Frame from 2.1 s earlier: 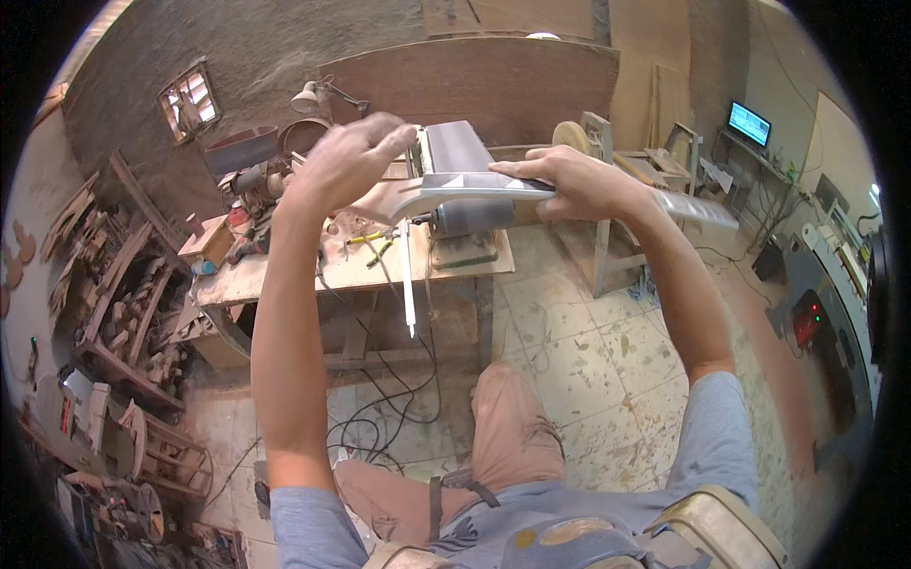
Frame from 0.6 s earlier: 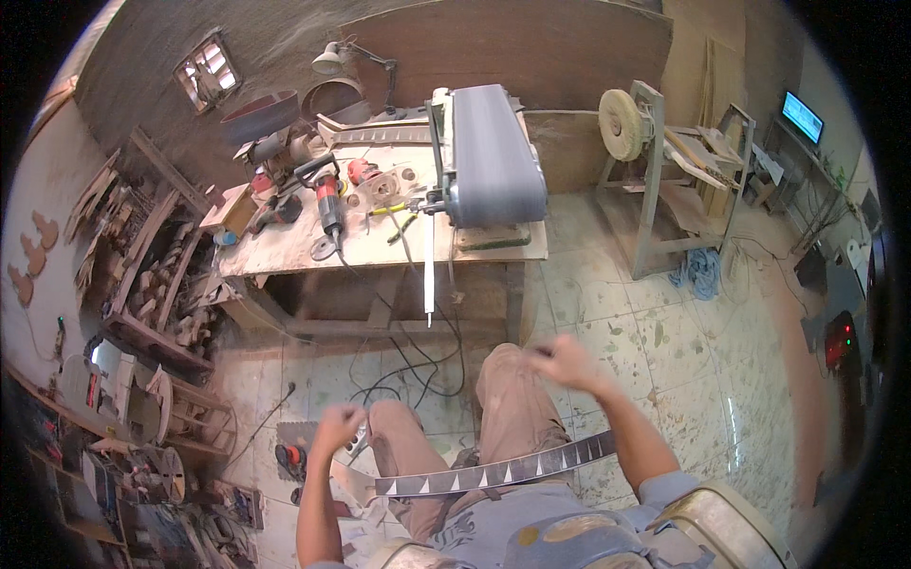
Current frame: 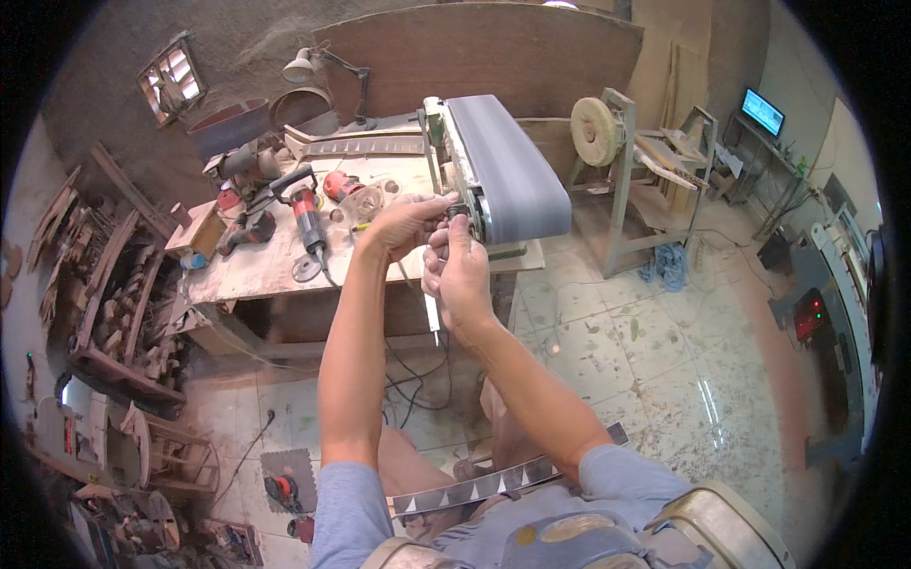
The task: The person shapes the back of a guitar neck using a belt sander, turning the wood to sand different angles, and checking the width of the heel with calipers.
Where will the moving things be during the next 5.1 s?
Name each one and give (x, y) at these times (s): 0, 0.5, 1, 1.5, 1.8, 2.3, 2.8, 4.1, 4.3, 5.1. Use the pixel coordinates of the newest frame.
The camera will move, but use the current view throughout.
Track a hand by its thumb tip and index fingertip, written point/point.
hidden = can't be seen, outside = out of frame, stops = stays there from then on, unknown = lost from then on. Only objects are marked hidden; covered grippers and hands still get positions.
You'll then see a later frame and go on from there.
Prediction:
wooden guitar neck with triangular fretboard inlays: (477, 488) (477, 488) (477, 488) (477, 488) (484, 486) (492, 337) (527, 169) stops
left hand: (452, 196)/(453, 211) (449, 203)/(452, 211) (451, 199)/(448, 208) (393, 318)/(397, 327) (384, 440)/(382, 440) (360, 322)/(389, 360) (418, 175)/(408, 191) (445, 174)/(431, 172) (442, 173)/(429, 178) (436, 177)/(425, 171)
right hand: (466, 216)/(436, 241) (454, 206)/(433, 235) (453, 208)/(432, 232) (477, 455)/(467, 430) (500, 504)/(478, 476) (566, 363)/(536, 334) (586, 202)/(560, 151) (604, 175)/(580, 148) (598, 190)/(571, 152) (605, 172)/(577, 150)

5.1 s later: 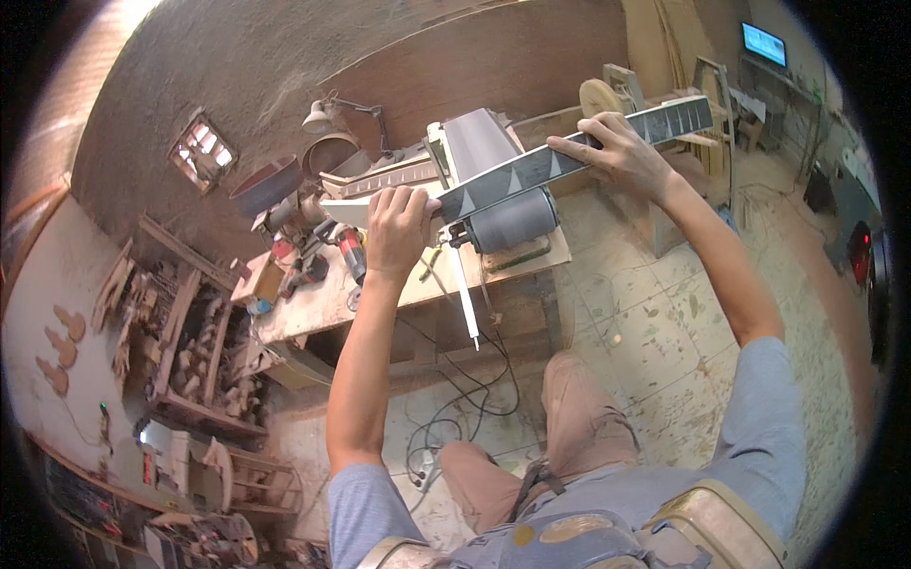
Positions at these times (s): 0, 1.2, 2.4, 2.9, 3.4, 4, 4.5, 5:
wooden guitar neck with triangular fretboard inlays: (524, 172) (523, 175) (515, 189) (529, 170) (531, 171) (538, 167) (529, 172) (530, 171)
left hand: (435, 202)/(424, 199) (432, 203)/(424, 213) (399, 143)/(413, 172) (465, 195)/(446, 200) (435, 199)/(434, 208) (455, 194)/(440, 196) (444, 199)/(436, 207) (445, 197)/(434, 200)
right hand: (593, 155)/(552, 144) (593, 168)/(542, 152) (600, 183)/(567, 179) (608, 159)/(575, 148) (653, 149)/(630, 132) (660, 130)/(649, 106) (664, 141)/(643, 117) (661, 135)/(639, 112)

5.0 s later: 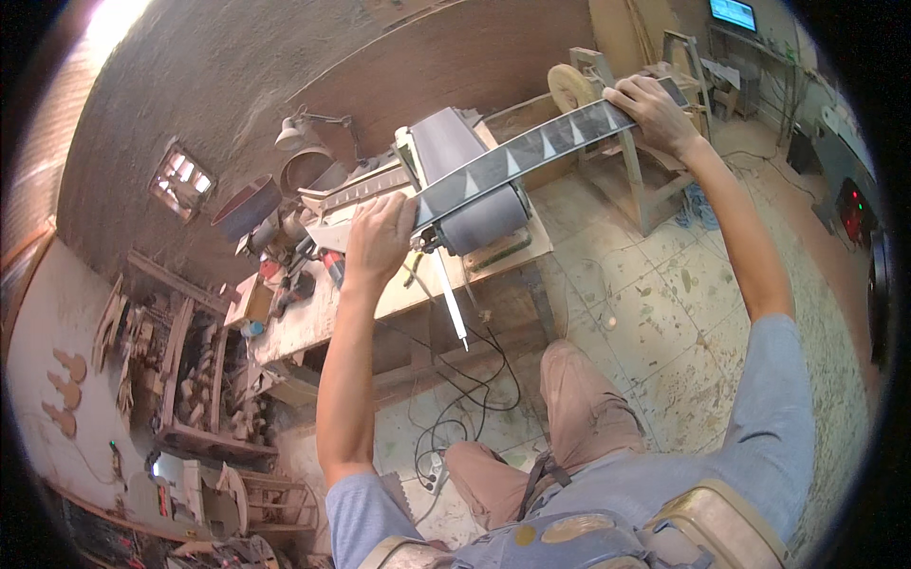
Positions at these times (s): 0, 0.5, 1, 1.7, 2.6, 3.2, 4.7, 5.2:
wooden guitar neck with triangular fretboard inlays: (498, 166) (498, 166) (493, 170) (430, 206) (388, 242) (384, 244) (511, 160) (493, 184)
left hand: (415, 202)/(406, 206) (415, 204)/(403, 208) (400, 213)/(400, 221) (337, 255)/(343, 267) (299, 288)/(313, 311) (295, 286)/(310, 305) (424, 196)/(417, 204) (404, 237)/(408, 254)
right hand: (633, 114)/(608, 93) (632, 115)/(611, 92) (634, 125)/(612, 100) (599, 133)/(571, 114) (563, 170)/(533, 154) (559, 173)/(535, 159) (663, 108)/(639, 86) (669, 116)/(646, 104)

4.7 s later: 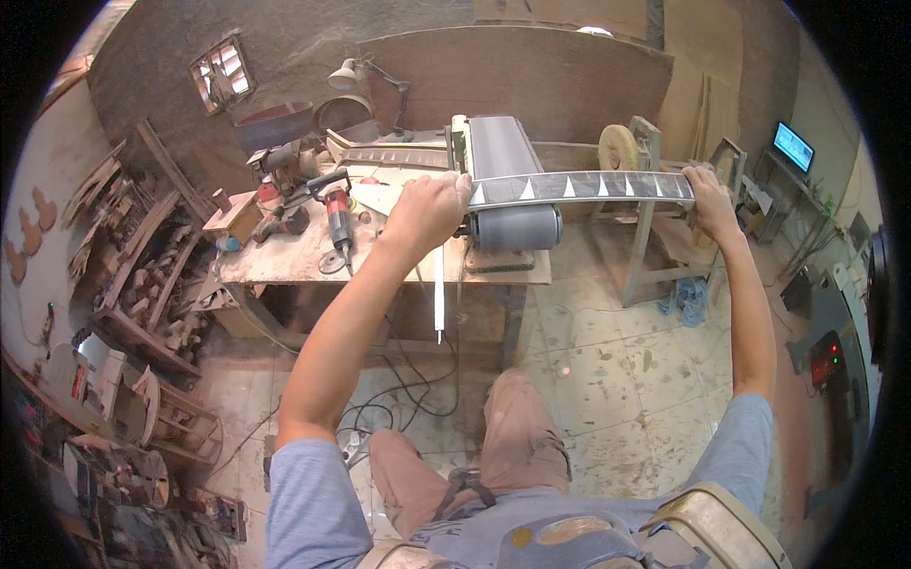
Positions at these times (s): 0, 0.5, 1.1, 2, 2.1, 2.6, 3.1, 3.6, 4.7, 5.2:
wooden guitar neck with triangular fretboard inlays: (552, 186) (531, 200) (403, 340) (383, 380) (382, 378) (388, 374) (391, 362) (415, 322) (654, 334) (640, 290)
left hand: (467, 183)/(454, 187) (431, 211)/(426, 230) (283, 368)/(319, 338) (312, 356)/(359, 340) (314, 354)/(357, 337) (332, 336)/(355, 331) (330, 335)/(350, 331) (267, 322)/(314, 303) (471, 281)/(515, 277) (483, 289)/(520, 285)
right hand: (698, 200)/(686, 174) (702, 210)/(687, 191) (587, 426)/(570, 417) (523, 484)/(507, 476) (519, 485)/(506, 475) (505, 471)/(491, 468) (466, 417)/(476, 371) (566, 308)/(555, 307) (646, 229)/(701, 256) (540, 124)/(640, 133)

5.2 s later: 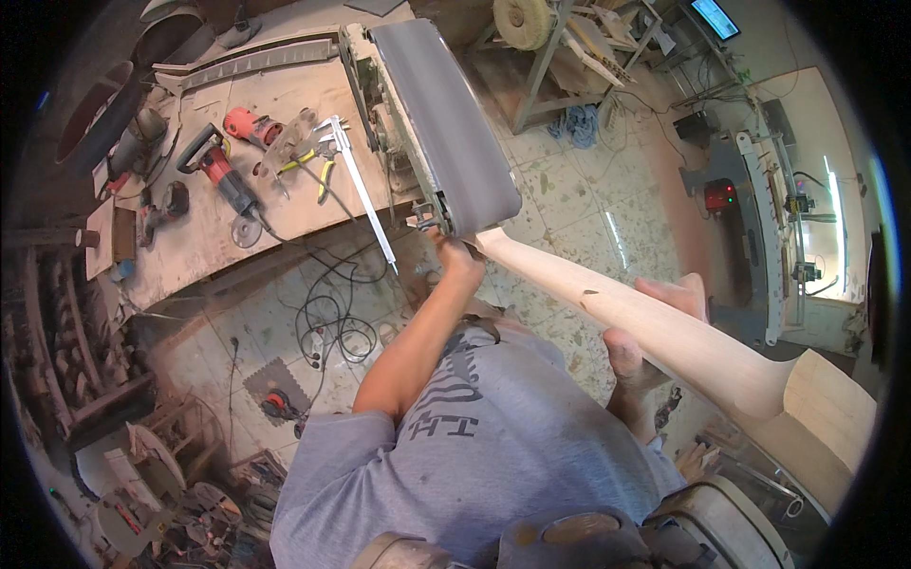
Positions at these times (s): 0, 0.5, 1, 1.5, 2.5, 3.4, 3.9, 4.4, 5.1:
wooden guitar neck with triangular fretboard inlays: (595, 296) (599, 280) (597, 274) (599, 266) (598, 262) (599, 246) (600, 241) (565, 206) (600, 247)
left hand: (425, 219)/(455, 200) (430, 226)/(458, 207) (429, 229)/(458, 209) (430, 229)/(458, 210) (441, 226)/(460, 210) (446, 228)/(461, 216) (444, 226)/(460, 214) (444, 217)/(462, 207) (413, 237)/(433, 237)
right hand: (599, 337)/(646, 286) (605, 298)/(655, 262) (603, 291)/(646, 252) (595, 278)/(651, 246) (604, 267)/(647, 234) (609, 240)/(646, 216) (613, 225)/(650, 204) (564, 188)/(598, 187) (674, 242)/(664, 240)

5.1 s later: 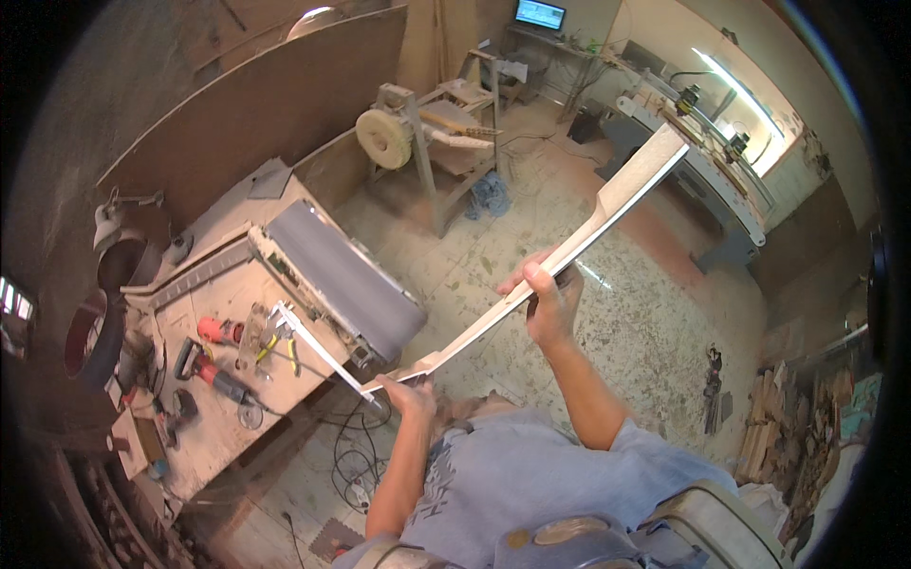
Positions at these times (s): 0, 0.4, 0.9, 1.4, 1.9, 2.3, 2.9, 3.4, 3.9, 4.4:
wooden guitar neck with triangular fretboard inlays: (508, 303) (520, 304) (513, 300) (500, 301) (504, 303) (507, 316) (496, 308) (475, 299) (469, 290) (464, 286)
left hand: (375, 375)/(394, 367) (379, 370)/(400, 359) (376, 366)/(395, 351) (377, 370)/(395, 354) (380, 371)/(403, 354) (388, 361)/(399, 347) (378, 356)/(396, 332) (380, 354)/(396, 329) (387, 350)/(400, 328) (388, 355)/(400, 331)
right hand: (530, 268)/(527, 270) (556, 270)/(548, 274) (543, 272)/(543, 270) (539, 273)/(536, 273) (547, 281)/(543, 280) (531, 299)/(536, 285) (471, 334)/(485, 307) (422, 320)/(439, 299) (401, 303)/(427, 281) (396, 291)/(415, 277)

